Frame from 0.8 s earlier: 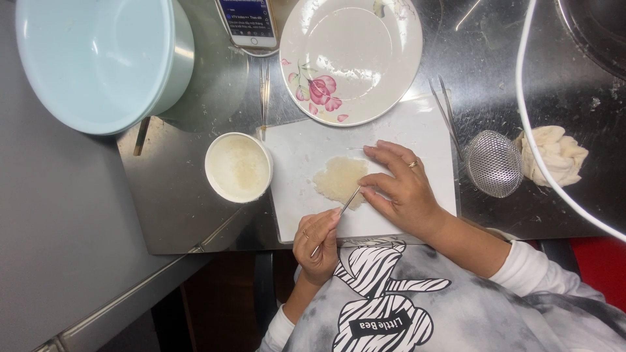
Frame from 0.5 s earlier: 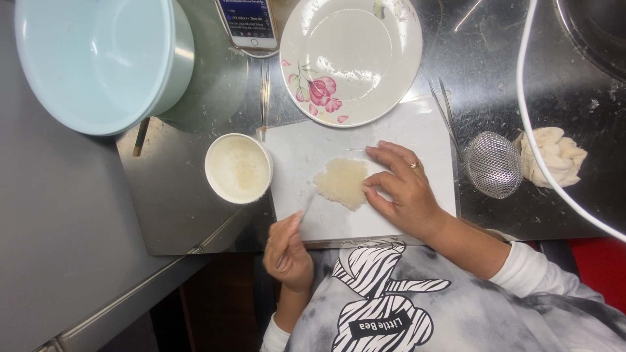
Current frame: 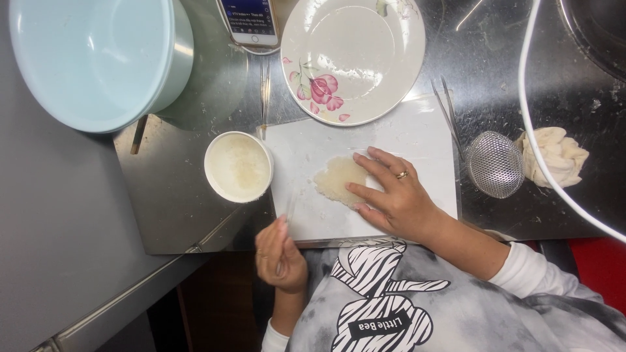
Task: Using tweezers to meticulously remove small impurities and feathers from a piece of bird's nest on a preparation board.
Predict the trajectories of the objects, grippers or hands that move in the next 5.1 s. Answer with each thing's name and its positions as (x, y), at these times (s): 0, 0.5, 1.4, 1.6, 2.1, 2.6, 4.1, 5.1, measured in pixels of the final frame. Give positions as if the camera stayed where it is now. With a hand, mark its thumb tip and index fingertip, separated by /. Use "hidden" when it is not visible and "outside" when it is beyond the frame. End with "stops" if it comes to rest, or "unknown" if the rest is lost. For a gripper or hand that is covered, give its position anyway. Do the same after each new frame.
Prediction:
metal tweezers: (285, 232) (332, 216) (332, 221) (330, 218) (331, 216) (328, 221) (330, 221) (302, 230)
left hand: (290, 239)/(285, 231) (332, 223)/(335, 211) (331, 226)/(335, 214) (329, 224)/(333, 211) (331, 221)/(335, 209) (327, 227)/(332, 217) (326, 229)/(331, 220) (304, 235)/(305, 226)
right hand: (353, 203)/(349, 187) (367, 183)/(362, 174) (362, 185)/(361, 179) (362, 185)/(362, 179) (364, 183)/(364, 178) (362, 184)/(362, 177) (366, 188)/(361, 188) (355, 206)/(346, 194)

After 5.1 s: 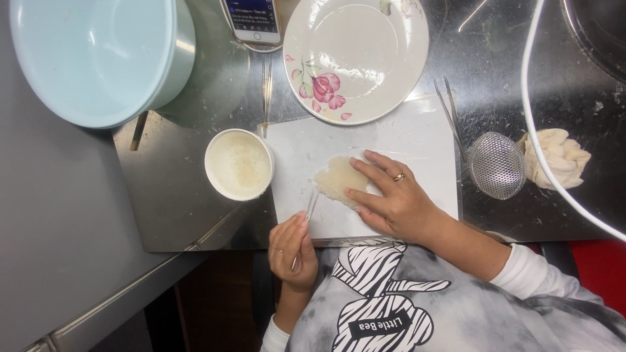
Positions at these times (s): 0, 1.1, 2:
metal tweezers: (304, 229) (335, 212) (326, 220)
left hand: (305, 234)/(307, 225) (334, 220)/(338, 207) (322, 226)/(328, 217)
right hand: (358, 206)/(348, 193) (367, 182)/(369, 181) (369, 181)/(371, 181)

